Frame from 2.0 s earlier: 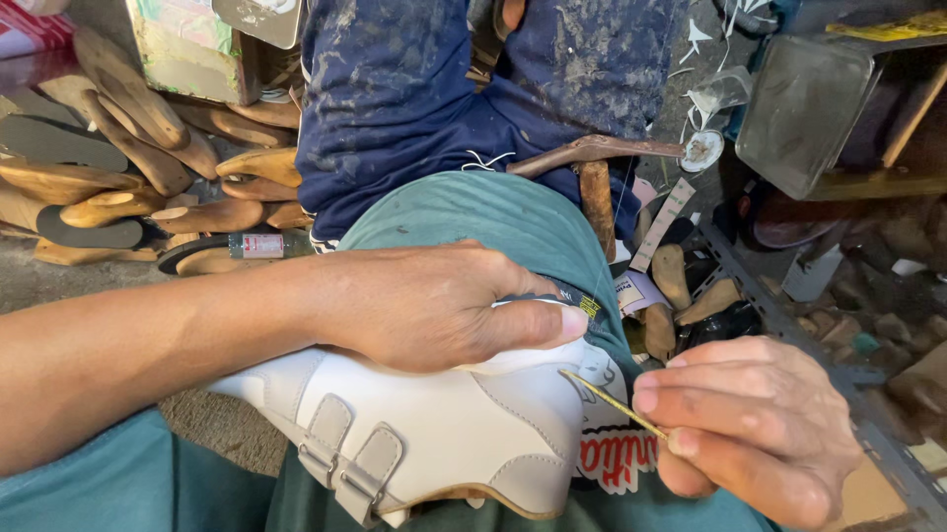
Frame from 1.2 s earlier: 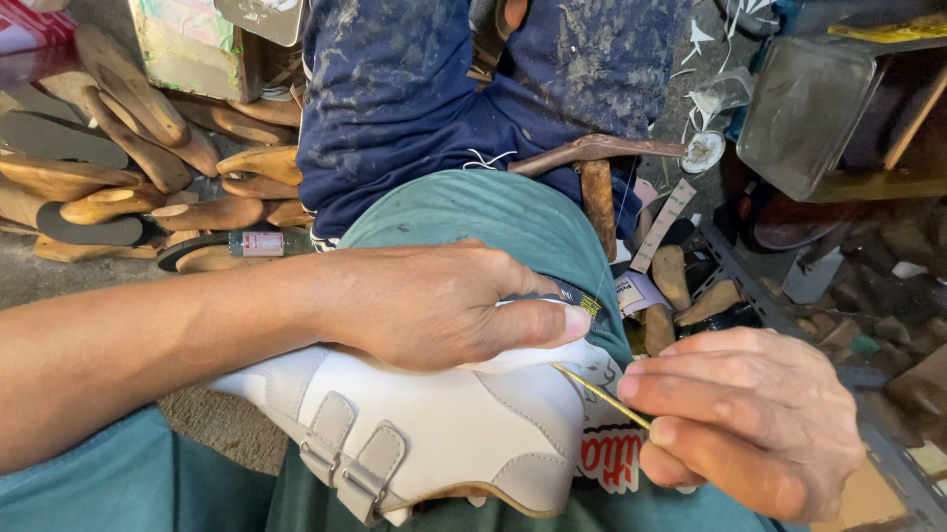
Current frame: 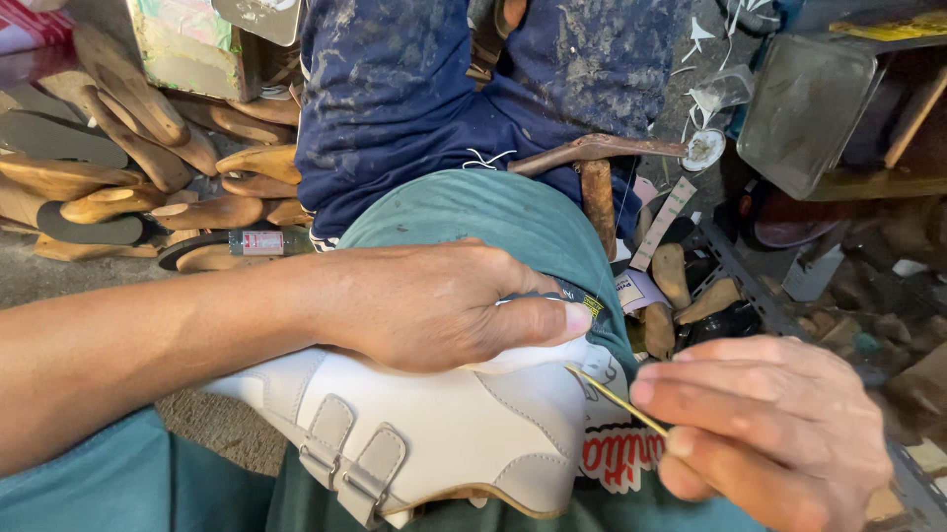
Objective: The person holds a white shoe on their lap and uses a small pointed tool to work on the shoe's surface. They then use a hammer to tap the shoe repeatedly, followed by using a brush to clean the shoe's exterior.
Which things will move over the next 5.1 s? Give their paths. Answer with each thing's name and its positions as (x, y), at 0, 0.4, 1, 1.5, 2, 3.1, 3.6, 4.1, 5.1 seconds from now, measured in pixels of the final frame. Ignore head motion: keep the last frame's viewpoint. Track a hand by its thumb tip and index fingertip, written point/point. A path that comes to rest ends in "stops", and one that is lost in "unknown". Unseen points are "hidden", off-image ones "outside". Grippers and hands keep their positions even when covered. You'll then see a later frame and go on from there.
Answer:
white sneaker with grey straps: (429, 421) (428, 422) (427, 398) (438, 396) (431, 412) (433, 419) (427, 411) (431, 416) (435, 421)
thin yellowish pointed stick: (642, 417) (628, 414) (706, 336) (785, 257) (708, 439) (683, 424) (912, 285) (715, 427) (696, 432)
left hand: (584, 328)/(516, 369) (581, 329)/(509, 365) (571, 302)/(497, 338) (578, 297)/(490, 332) (586, 308)/(492, 342) (594, 320)/(499, 349) (591, 313)/(500, 352) (596, 319)/(503, 351) (597, 326)/(514, 367)
right hand: (656, 471)/(693, 445) (640, 474)/(677, 440) outside/(929, 318) (682, 302)/(748, 283) (745, 508)/(664, 430) (691, 469)/(630, 409) (912, 400)/(840, 353) (752, 466)/(665, 414) (708, 480)/(639, 418)

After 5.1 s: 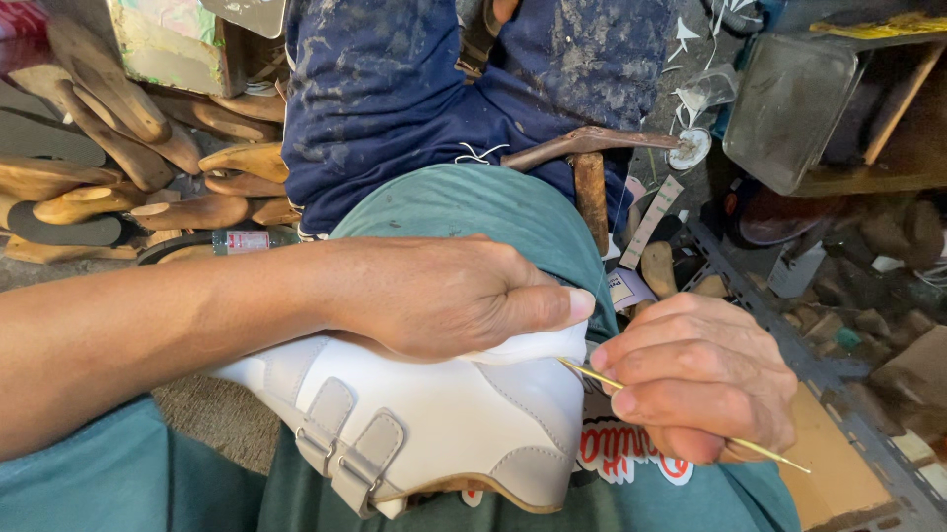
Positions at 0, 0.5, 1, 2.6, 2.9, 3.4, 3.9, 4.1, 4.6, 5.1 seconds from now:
white sneaker with grey straps: (425, 412) (426, 414) (418, 397) outside outside (414, 71) (495, 52) (454, 27) (457, 46) (419, 52)
thin yellowish pointed stick: (684, 415) (668, 424) (804, 207) hidden hidden hidden hidden hidden hidden hidden
left hand: (586, 313)/(504, 358) (588, 318)/(506, 358) (575, 305)/(485, 340) outside unknown
right hand: (696, 461)/(627, 405) (678, 477)/(610, 411) (845, 294)/(814, 265) outside outside (637, 122)/outside (443, 180)/(498, 92) (809, 164)/(902, 179) (753, 80)/(687, 97) (683, 53)/(653, 91)

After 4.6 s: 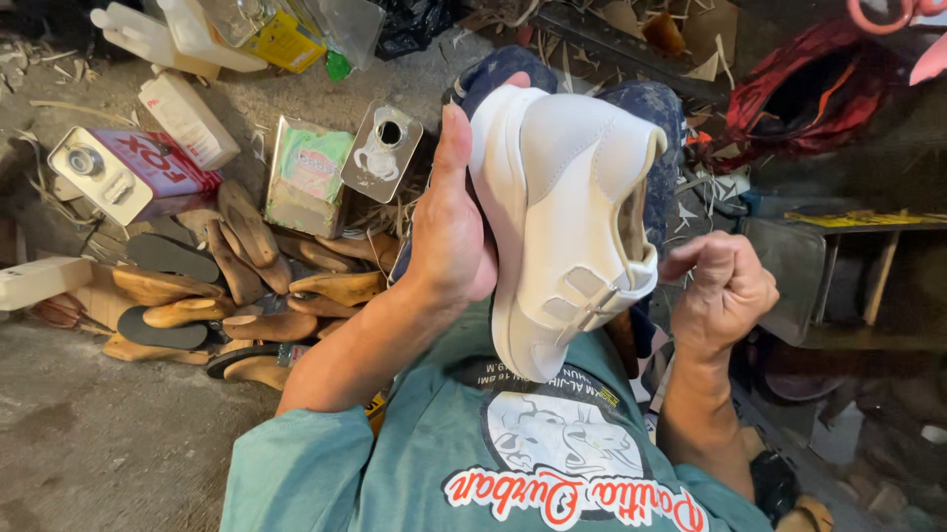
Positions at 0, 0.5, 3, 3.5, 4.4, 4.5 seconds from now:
left hand: (446, 122)/(522, 88) (445, 140)/(520, 74) (512, 144)/(514, 104) (499, 151)/(508, 106) (577, 213)/(581, 134) (586, 217)/(589, 134)
right hand: (720, 249)/(684, 257) (678, 233)/(662, 253) unknown

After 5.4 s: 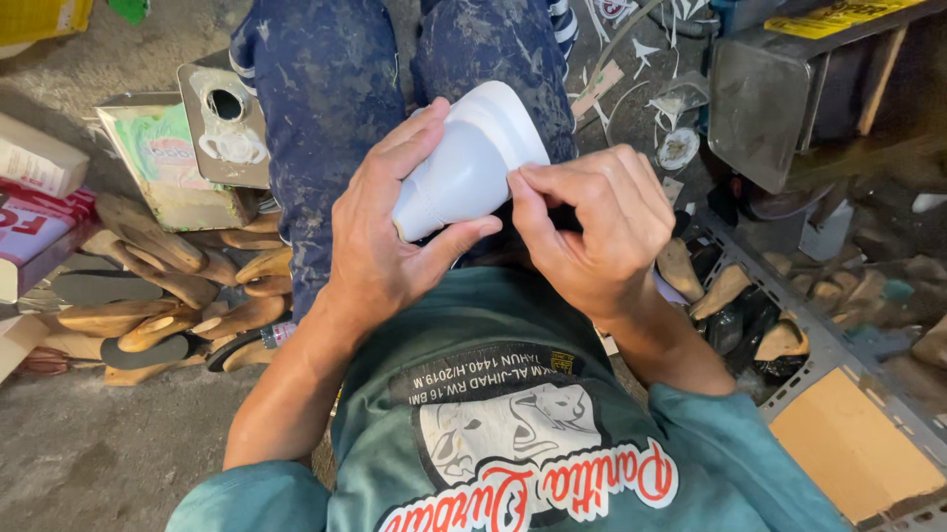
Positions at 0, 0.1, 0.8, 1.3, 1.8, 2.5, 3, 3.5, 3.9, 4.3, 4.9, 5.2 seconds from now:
white sneaker with grey straps: (462, 163) (460, 151) (402, 236) (432, 527) (433, 485) (389, 340) (458, 417) (462, 367) (370, 315) (403, 309) (424, 288) (456, 217)
left hand: (499, 233)/(433, 136) (502, 232)/(436, 133) (265, 180)/(378, 181) (500, 433)/(472, 449) (508, 393)/(474, 419) (90, 261)/(288, 285) outside/(315, 262) (352, 398)/(312, 231) (155, 391)/(199, 264) (203, 393)/(231, 278) (241, 388)/(246, 265) (300, 345)/(307, 271)
right hand: (517, 168)/(529, 179) (515, 156)/(527, 170) (576, 197)/(578, 177) (545, 505)/(545, 474) outside/(493, 527) (470, 440)/(542, 265) (617, 439)/(483, 330) (599, 364)/(491, 357) (553, 399)/(523, 286) (538, 345)/(552, 256) (621, 297)/(572, 201) (672, 173)/(591, 185)

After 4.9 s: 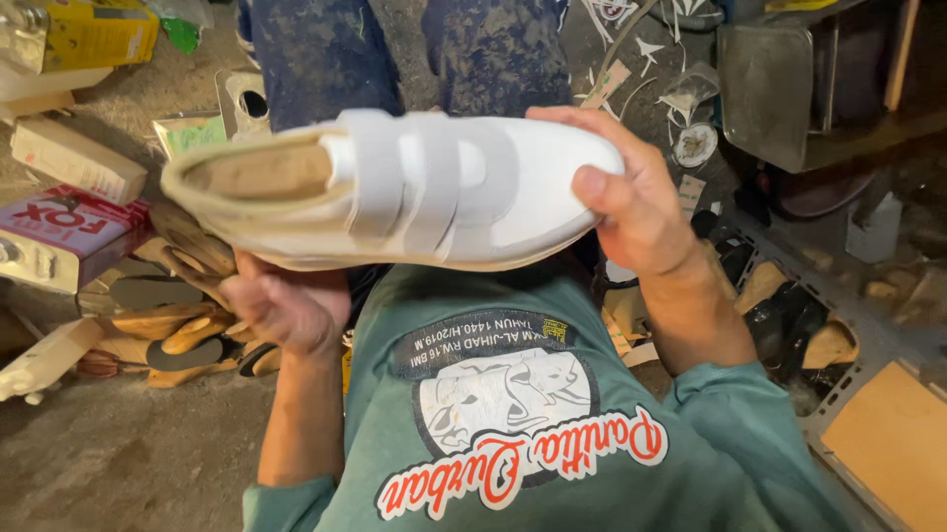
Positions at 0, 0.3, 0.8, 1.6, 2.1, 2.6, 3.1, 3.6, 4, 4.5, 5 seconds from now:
white sneaker with grey straps: (400, 189) (431, 132) (413, 128) (409, 109) (409, 103) (411, 92) (444, 97) (397, 177) (370, 181) (322, 175) (323, 174)
cobbler's hammer with wooden handle: hidden hidden hidden (682, 199) (670, 128) (673, 105) (703, 68) (735, 320) (663, 288) (530, 188) (586, 124)
left hand: (231, 273)/(246, 177) (283, 230)/(303, 194) (260, 222)/(293, 225) (533, 151)/(502, 75) (534, 146)/(499, 72) (533, 142)/(500, 71) (481, 173)/(465, 88) (430, 287)/(419, 211) (406, 296)/(393, 223) (340, 274)/(278, 228) (279, 296)/(208, 230)
right hand: (582, 183)/(542, 116) (635, 80)/(568, 115) (610, 58)/(544, 123) (638, 215)/(646, 198) (614, 146)/(628, 107) (628, 128)/(634, 99) (668, 89)/(647, 143) (649, 312)/(666, 286) (581, 298)/(598, 262) (496, 207)/(512, 239) (551, 150)/(548, 152)

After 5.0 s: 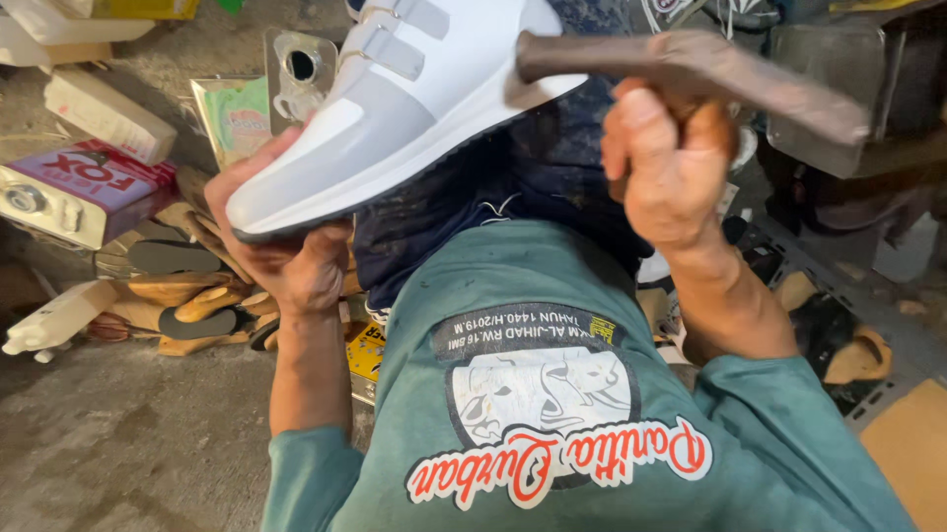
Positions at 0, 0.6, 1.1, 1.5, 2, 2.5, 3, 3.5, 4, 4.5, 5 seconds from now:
white sneaker with grey straps: (400, 111) (478, 81) (497, 79) (497, 70) (526, 52) (530, 104) (454, 167) (360, 209) (239, 181) (310, 165) (457, 138)
cobbler's hammer with wooden handle: (684, 77) (736, 87) (724, 35) (717, 44) (685, 52) (882, 171) (767, 280) (658, 164) (627, 132) (592, 173) (708, 151)
left hand: (344, 237)/(273, 161) (539, 144)/outside (530, 128)/outside (529, 119)/outside (537, 103)/outside (579, 177)/(536, 24) (523, 221)/(425, 107) (427, 261)/(272, 192) (97, 228)/(148, 142) (212, 147)/(253, 86) (398, 229)/(332, 139)
right hand: (642, 103)/(633, 108) (694, 102)/(690, 92) (668, 66)/(673, 37) (682, 55)/(669, 115) (679, 62)/(654, 89) (795, 200)/(795, 194) (669, 273)/(680, 236) (590, 205)/(597, 225) (602, 153)/(610, 213) (579, 192)/(586, 210) (681, 165)/(676, 198)

